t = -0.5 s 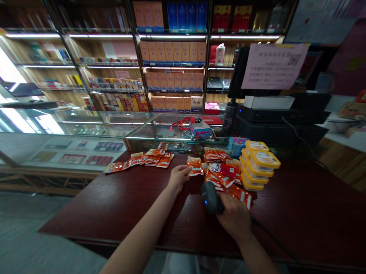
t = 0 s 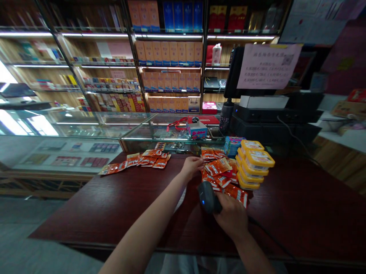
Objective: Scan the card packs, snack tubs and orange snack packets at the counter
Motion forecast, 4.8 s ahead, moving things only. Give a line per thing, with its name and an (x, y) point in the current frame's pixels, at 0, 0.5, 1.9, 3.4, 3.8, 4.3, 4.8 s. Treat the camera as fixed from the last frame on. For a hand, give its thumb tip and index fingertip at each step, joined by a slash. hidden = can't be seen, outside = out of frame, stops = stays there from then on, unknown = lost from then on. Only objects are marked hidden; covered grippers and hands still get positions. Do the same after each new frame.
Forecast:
handheld barcode scanner: (208, 198) (209, 199) (211, 189) (202, 192) (203, 194) (204, 197) (204, 198)
orange snack packet: (161, 161) (163, 159) (175, 168) (182, 169) (183, 171) (178, 166) (191, 162)
left hand: (206, 159)/(205, 161) (172, 167)/(169, 161) (181, 175)/(175, 170) (184, 176)/(181, 172) (185, 177)/(182, 175) (183, 174)/(178, 171) (189, 162)/(186, 164)
right hand: (220, 206)/(214, 195) (220, 206)/(215, 197) (211, 201)/(210, 191) (197, 205)/(199, 190) (197, 206)/(198, 194) (212, 207)/(209, 196) (216, 207)/(209, 197)

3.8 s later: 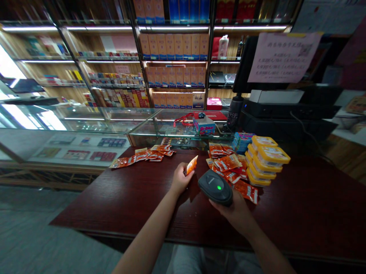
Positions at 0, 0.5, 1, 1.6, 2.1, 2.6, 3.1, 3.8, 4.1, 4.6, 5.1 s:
orange snack packet: (192, 165) (187, 161) (200, 157) (218, 149) stops
orange snack packet: (165, 150) (165, 150) (165, 150) (165, 150) (165, 150) (165, 149) (168, 158) (182, 158) (187, 163) (188, 163) (185, 162)
orange snack packet: hidden hidden hidden hidden hidden hidden (158, 156) (164, 165) stops
left hand: (194, 171)/(191, 169) (192, 168)/(187, 165) (198, 157)/(195, 158) (217, 150)/(217, 151) (179, 154)/(180, 150) (172, 153)/(172, 150) (172, 161)/(169, 163) (185, 161)/(182, 158) (193, 171)/(187, 165) (193, 171)/(188, 166) (190, 167)/(184, 167)
right hand: (210, 200)/(210, 188) (222, 201)/(219, 190) (226, 202)/(218, 192) (225, 200)/(218, 191) (225, 200)/(219, 192) (225, 200)/(219, 192) (225, 201)/(219, 192) (226, 202)/(219, 191) (220, 198)/(218, 184) (209, 197)/(208, 181) (223, 201)/(219, 191)

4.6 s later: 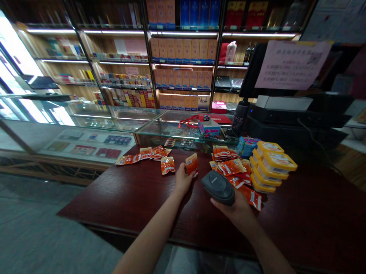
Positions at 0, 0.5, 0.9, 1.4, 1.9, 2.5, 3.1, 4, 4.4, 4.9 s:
handheld barcode scanner: (218, 187) (216, 193) (215, 195) (215, 194) (217, 196) (217, 195) (215, 186) (216, 189) (215, 195) (215, 194)
orange snack packet: (192, 164) (189, 162) (209, 152) (227, 151) (222, 153) stops
orange snack packet: (168, 165) (168, 165) (168, 165) (168, 165) (168, 162) (183, 159) (189, 162) (193, 165) (191, 162) (202, 157)
left hand: (196, 172)/(191, 167) (194, 168)/(188, 168) (209, 158)/(206, 157) (225, 152)/(224, 151) (171, 162)/(164, 158) (184, 163)/(179, 163) (195, 169)/(191, 162) (195, 171)/(192, 169) (193, 169)/(192, 163) (203, 164)/(201, 163)
right hand: (212, 199)/(212, 183) (226, 204)/(222, 194) (226, 202)/(220, 192) (226, 201)/(220, 193) (227, 203)/(221, 194) (227, 203)/(221, 194) (209, 197)/(210, 185) (211, 199)/(213, 185) (223, 206)/(219, 194) (225, 202)/(219, 192)

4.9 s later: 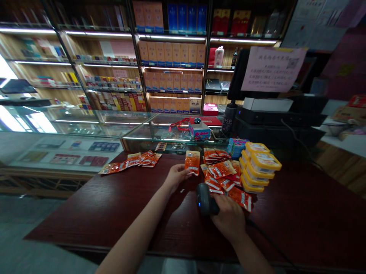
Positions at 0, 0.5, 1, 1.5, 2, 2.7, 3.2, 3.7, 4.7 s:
orange snack packet: (192, 162) (219, 155) (215, 156) stops
orange snack packet: (109, 168) (109, 168) (109, 168) (109, 168) (115, 170) (127, 175) (133, 168) (170, 170) (175, 172)
left hand: (193, 170)/(191, 168) (216, 150)/(214, 152) (199, 154)/(199, 154) (152, 160)/(150, 157) (154, 164)/(147, 162) (150, 168)/(142, 161) (141, 171)/(128, 165) (178, 177)/(168, 165) (179, 179)/(174, 166)
right hand: (216, 207)/(211, 197) (216, 206)/(210, 198) (216, 207)/(211, 199) (216, 209)/(211, 200) (215, 209)/(212, 200) (215, 208)/(212, 201) (216, 209)/(212, 201) (214, 213)/(209, 201) (210, 213)/(205, 201)

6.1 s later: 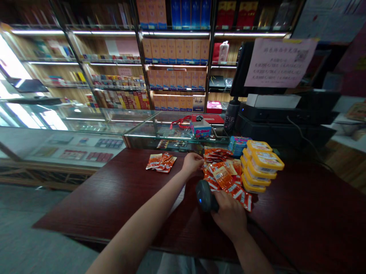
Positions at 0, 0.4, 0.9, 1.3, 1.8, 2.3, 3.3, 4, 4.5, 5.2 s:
handheld barcode scanner: (206, 196) (208, 198) (208, 197) (208, 198) (215, 197) (210, 201) (214, 203) (210, 211) (215, 207) (216, 209)
orange snack packet: (154, 161) (154, 161) (151, 160) (176, 160) (186, 169) (186, 170) (188, 170) (185, 167) (208, 165) (219, 170)
left hand: (206, 161)/(205, 163) (172, 162)/(174, 161) (153, 165)/(146, 163) (180, 167)/(178, 163) (190, 179)/(186, 170) (189, 179)/(187, 172) (190, 180)/(187, 172) (190, 179)/(186, 171) (203, 165)/(202, 166) (187, 164)/(188, 162)
right hand: (218, 207)/(213, 197) (219, 208)/(214, 198) (219, 207)/(214, 198) (220, 208)/(215, 198) (221, 207)/(219, 200) (212, 215)/(209, 200) (207, 218)/(209, 211) (222, 223)/(216, 212) (228, 217)/(220, 205) (228, 218)/(221, 204)

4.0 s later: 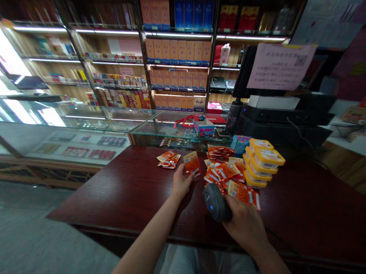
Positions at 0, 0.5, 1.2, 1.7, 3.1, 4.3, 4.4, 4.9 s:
handheld barcode scanner: (216, 202) (219, 200) (221, 202) (221, 202) (217, 194) (214, 201) stops
orange snack packet: (191, 163) (212, 161) (223, 166) (223, 166) (223, 166) hidden hidden hidden
orange snack packet: (166, 157) (166, 157) (166, 157) (163, 156) (186, 167) (227, 169) stops
left hand: (196, 174)/(191, 166) (208, 161)/(207, 162) (191, 160)/(193, 159) (169, 159)/(161, 153) (189, 171)/(185, 165) (209, 161)/(209, 167) (206, 159)/(208, 166) (197, 156)/(210, 158)
right hand: (227, 213)/(221, 204) (232, 209)/(225, 198) (232, 210)/(225, 197) (233, 210)/(225, 198) (217, 204)/(215, 191) (226, 207)/(220, 201) stops

